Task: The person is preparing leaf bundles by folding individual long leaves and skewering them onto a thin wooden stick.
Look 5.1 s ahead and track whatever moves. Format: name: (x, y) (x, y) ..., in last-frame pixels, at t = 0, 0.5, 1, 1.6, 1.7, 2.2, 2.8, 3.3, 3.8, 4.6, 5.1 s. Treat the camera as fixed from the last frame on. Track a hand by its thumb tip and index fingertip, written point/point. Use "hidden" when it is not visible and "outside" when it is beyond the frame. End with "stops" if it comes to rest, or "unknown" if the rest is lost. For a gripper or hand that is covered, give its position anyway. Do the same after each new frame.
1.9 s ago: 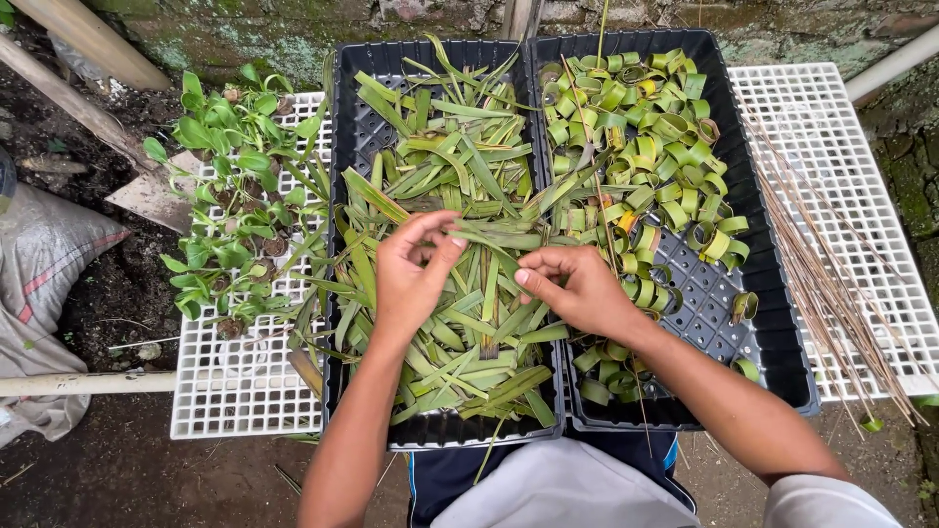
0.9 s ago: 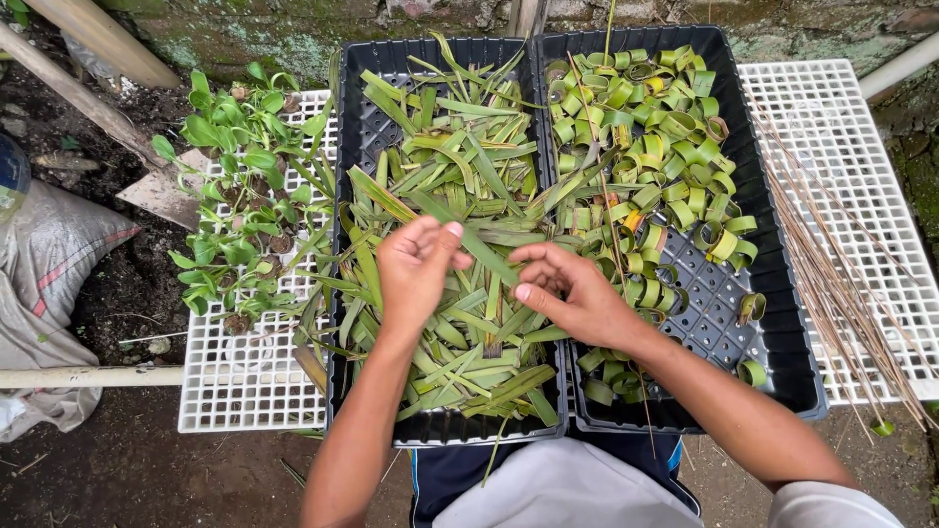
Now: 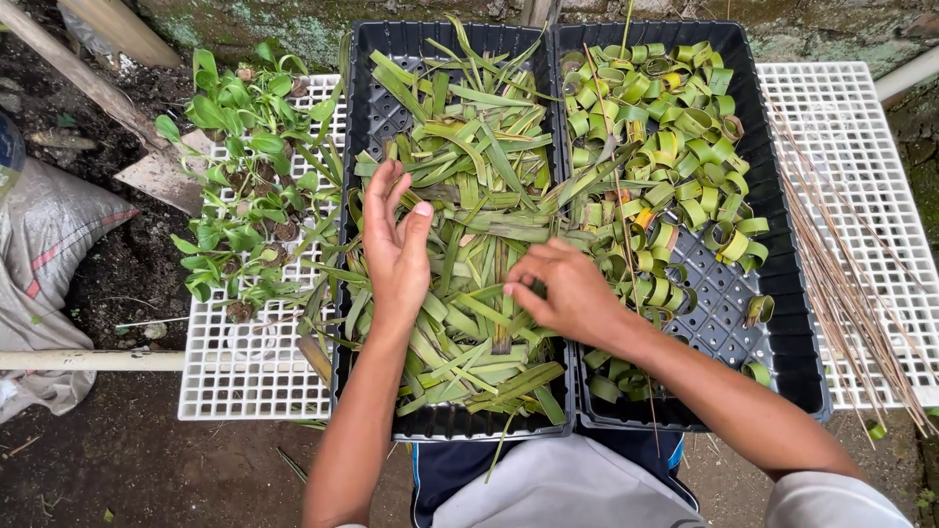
green leaf strip with a yellow edge: hidden (510, 204) (508, 210) (479, 233) (484, 236) (527, 267) (534, 264) (532, 252) (533, 252) hidden hidden
left hand: (424, 204)/(387, 162) (426, 207)/(411, 185) (485, 230)/(482, 211) (473, 223)/(477, 221) (480, 227)/(483, 222) (517, 255)/(531, 243) (514, 259)/(535, 254) (530, 267)/(530, 267) (531, 265)/(530, 267) (449, 458)/(448, 437) unknown
right hand: (515, 287)/(513, 286) (585, 208)/(581, 213) (580, 217)/(576, 222) (535, 280)/(520, 278) (532, 283)/(517, 289) (535, 277)/(544, 229) (545, 270)/(551, 231) (541, 269)/(559, 237) (539, 268)/(552, 246) (548, 300)/(533, 276) (474, 375)/(466, 369)

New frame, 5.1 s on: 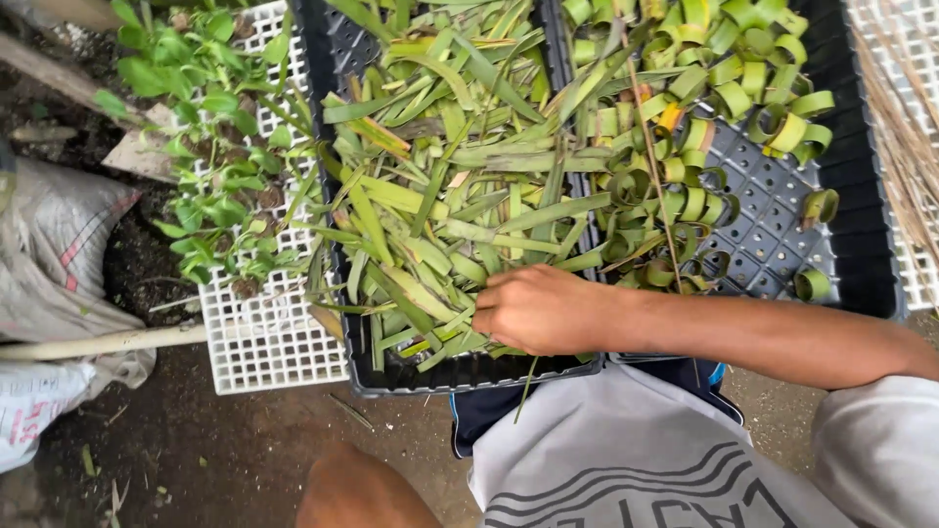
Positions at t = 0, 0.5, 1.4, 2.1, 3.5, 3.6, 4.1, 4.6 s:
light green leaf strip: hidden hidden hidden hidden (509, 156) (512, 154) (507, 183) (514, 145)
right hand: (492, 330)/(483, 325) (456, 249)/(422, 257) (412, 328)/(412, 326) (470, 270)/(470, 269) (497, 189)/(497, 193) (509, 187)/(503, 195) (509, 207)/(498, 222) (543, 215)/(525, 220)

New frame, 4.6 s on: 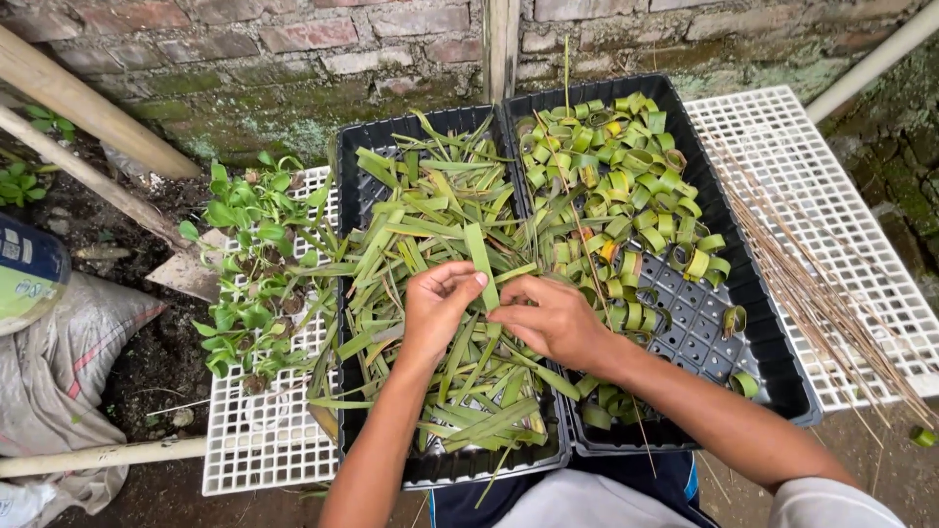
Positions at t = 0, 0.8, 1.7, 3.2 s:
light green leaf strip: (481, 265) (502, 298) (514, 297) (510, 298)
left hand: (485, 276)/(484, 266) (491, 297)/(500, 280) (502, 301)/(516, 293) (494, 296)/(500, 291)
right hand: (504, 316)/(490, 319) (508, 311)/(510, 266) (520, 305)/(519, 270) (518, 314)/(527, 281)

